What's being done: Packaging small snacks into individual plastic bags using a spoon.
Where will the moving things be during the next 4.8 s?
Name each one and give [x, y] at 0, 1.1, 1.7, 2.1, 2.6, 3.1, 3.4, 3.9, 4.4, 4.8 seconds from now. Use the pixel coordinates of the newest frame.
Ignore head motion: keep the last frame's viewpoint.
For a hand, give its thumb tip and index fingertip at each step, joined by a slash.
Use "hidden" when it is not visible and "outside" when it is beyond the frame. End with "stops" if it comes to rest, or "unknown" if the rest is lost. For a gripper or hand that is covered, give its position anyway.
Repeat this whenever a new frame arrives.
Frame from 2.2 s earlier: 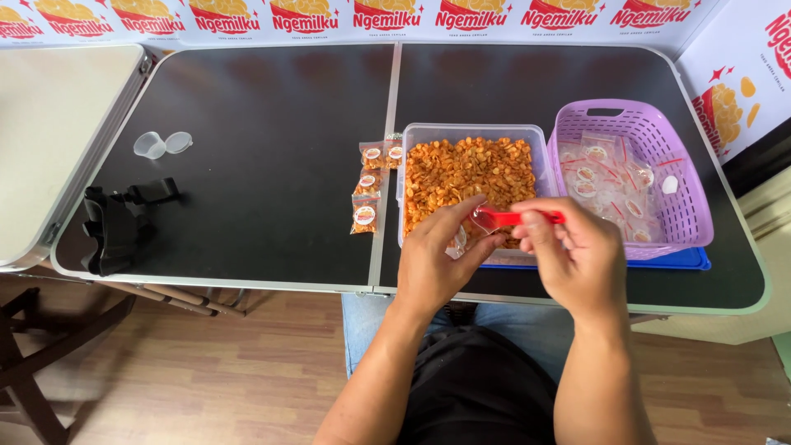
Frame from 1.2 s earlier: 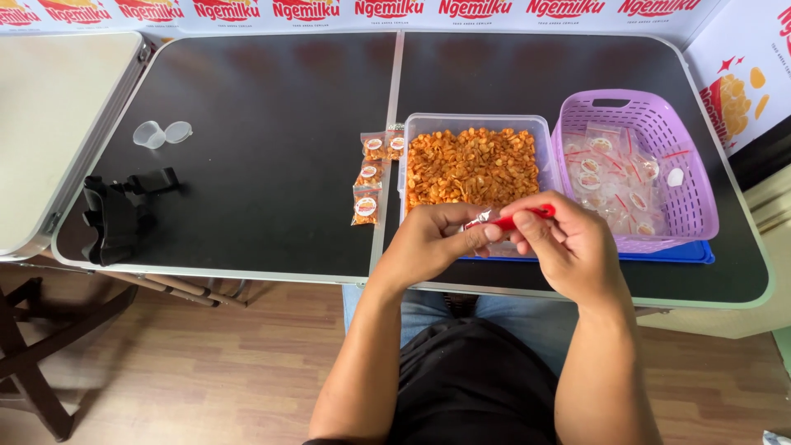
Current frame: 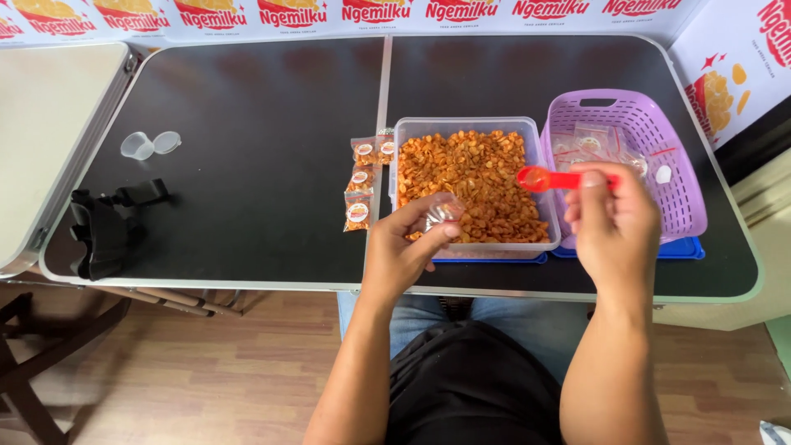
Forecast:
red plastic measuring spoon: [565, 180] [506, 179] [513, 190] [501, 181] [508, 173] [528, 180] [515, 202] [505, 210] stops
left hand: [458, 228]/[452, 198] [444, 219]/[439, 188] [452, 226]/[440, 185] [451, 221]/[439, 187] [449, 223]/[438, 192] [467, 229]/[451, 195] [476, 234]/[460, 196] [480, 236]/[464, 196] stops
right hand: [588, 179]/[572, 176] [517, 173]/[502, 176] [519, 181]/[512, 198] [520, 175]/[504, 174] [532, 168]/[512, 165] [563, 171]/[539, 164] [548, 190]/[524, 185] [531, 201]/[507, 197] [524, 205]/[502, 201] [521, 206]/[499, 203]

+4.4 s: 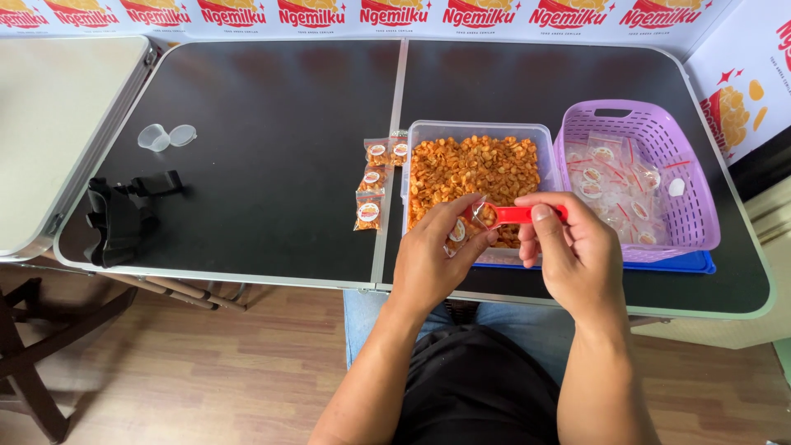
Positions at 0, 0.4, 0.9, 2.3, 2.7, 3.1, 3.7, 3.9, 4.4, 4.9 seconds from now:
red plastic measuring spoon: [515, 215] [515, 215] [516, 216] [518, 212] [556, 181] [514, 142] [510, 170] [515, 174] [529, 171] [510, 171]
small clear zip bag with round label: [463, 227] [463, 227] [463, 228] [466, 222] [437, 200] [434, 197] [434, 209] [443, 213] stops
left hand: [497, 234]/[477, 194] [496, 233]/[478, 194] [497, 233]/[477, 195] [486, 228]/[476, 198] [440, 204]/[450, 182] [423, 208]/[440, 181] [440, 210]/[441, 186] [453, 220]/[448, 192] [457, 215]/[450, 186] [458, 212]/[449, 182]
right hand: [539, 209]/[517, 205] [537, 210]/[514, 206] [540, 212]/[516, 207] [546, 218]/[531, 207] [576, 183]/[558, 177] [524, 138]/[515, 140] [518, 160]/[510, 180] [531, 161]/[515, 177] [546, 169]/[531, 167] [522, 160]/[510, 175]

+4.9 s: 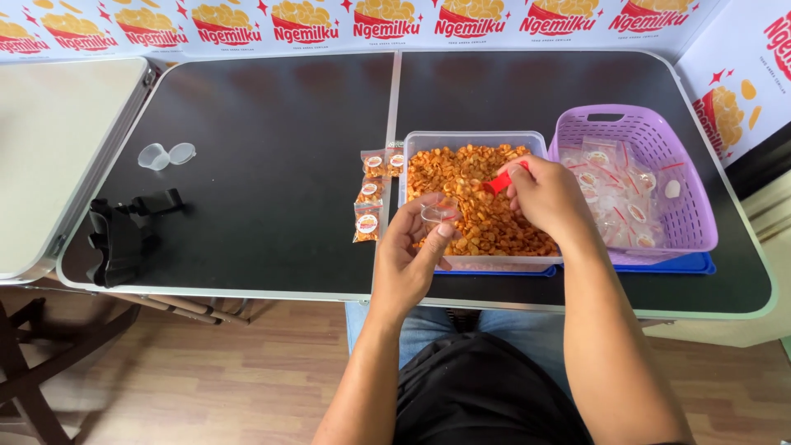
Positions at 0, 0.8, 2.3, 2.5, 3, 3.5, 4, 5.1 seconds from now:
red plastic measuring spoon: [502, 182] [524, 179] [537, 200] [525, 208] [514, 216] stops
small clear zip bag with round label: [436, 221] [434, 224] [454, 236] [458, 238] stops
left hand: [450, 226]/[440, 196] [449, 231]/[437, 201] [476, 243]/[459, 207] [484, 245]/[467, 206] [490, 250]/[469, 209] stops
right hand: [514, 170]/[502, 186] [539, 176]/[524, 175] [569, 189]/[547, 184] [551, 195]/[530, 191] [535, 205]/[512, 202] [536, 211]/[512, 208] [537, 211]/[515, 209] [533, 211]/[508, 207]

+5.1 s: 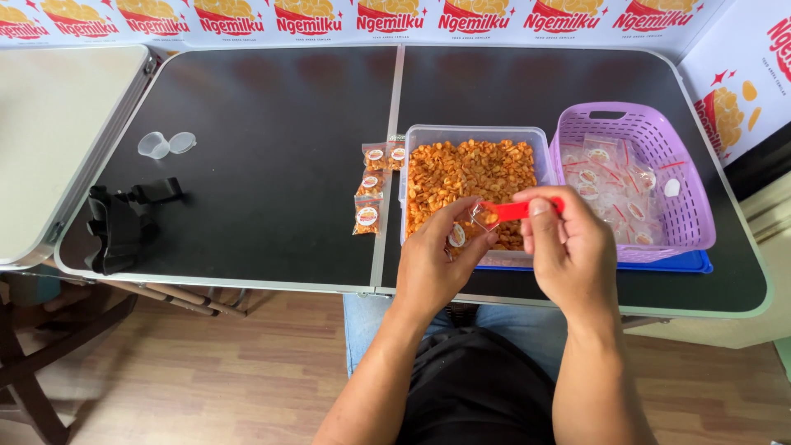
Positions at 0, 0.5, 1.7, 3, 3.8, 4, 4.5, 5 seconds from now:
small clear zip bag with round label: [465, 231] [460, 232] [486, 227] [487, 247] [479, 247] [477, 249] [512, 220] [482, 251]
left hand: [495, 236]/[473, 199] [489, 234]/[468, 199] [508, 254]/[474, 197] [477, 224]/[478, 220] [471, 224]/[470, 221] [476, 226]/[475, 219] [486, 238]/[487, 241] [482, 226]/[482, 218]
right hand: [539, 204]/[514, 199] [527, 214]/[505, 210] [499, 210]/[493, 205] [492, 224]/[488, 221] [494, 222]/[491, 222] [493, 223]/[492, 224] [532, 203]/[533, 205] [491, 228]/[491, 228]

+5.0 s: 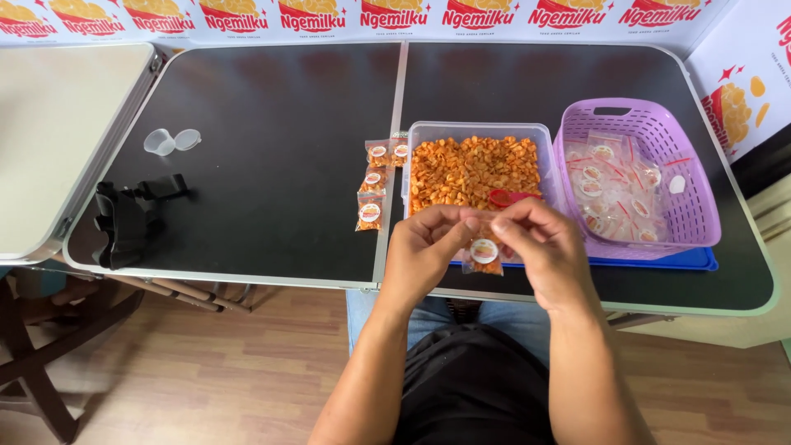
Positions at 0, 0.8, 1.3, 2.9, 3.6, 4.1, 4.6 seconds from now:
small clear zip bag with round label: [483, 246] [364, 179] [392, 180] stops
small clear zip bag with round label: hidden hidden hidden [602, 157] [616, 115] [485, 189] [457, 220]
left hand: [483, 221]/[483, 213] [362, 174]/[362, 183] [387, 178]/[379, 178] unknown
right hand: [492, 223]/[493, 223] [501, 221]/[493, 202] [513, 213]/[508, 196] [608, 165]/[608, 157] [642, 123]/[647, 123] [480, 220]/[485, 224] [463, 244]/[469, 235]

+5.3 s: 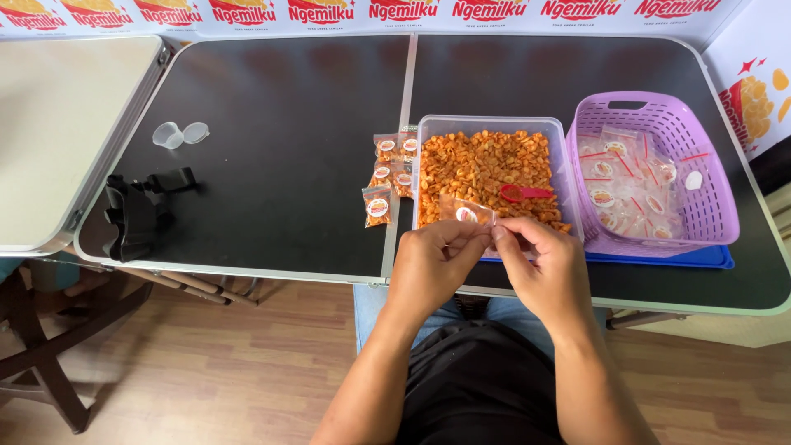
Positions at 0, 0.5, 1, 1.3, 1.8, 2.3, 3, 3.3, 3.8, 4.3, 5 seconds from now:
small clear zip bag with round label: [468, 215] [476, 214] [495, 231] [493, 243] [490, 243] [482, 244] [488, 232] [493, 234] [483, 234] [482, 250] [478, 253]
left hand: [484, 242]/[483, 231] [498, 238]/[491, 233] [511, 260]/[507, 198] [511, 272]/[507, 217] [511, 266]/[503, 213] [505, 258]/[493, 216] [483, 260]/[476, 200] [473, 261]/[470, 205] [500, 280]/[463, 180] [507, 263]/[502, 221] [493, 277]/[496, 248]
right hand: [494, 229]/[488, 233] [509, 223]/[508, 219] [504, 232]/[505, 231] [500, 240]/[502, 249] [504, 240]/[503, 243] [514, 237]/[495, 242] [508, 233]/[509, 238] [515, 242]/[523, 242] [505, 240]/[513, 241] [490, 257]/[501, 248] [489, 262]/[488, 258]

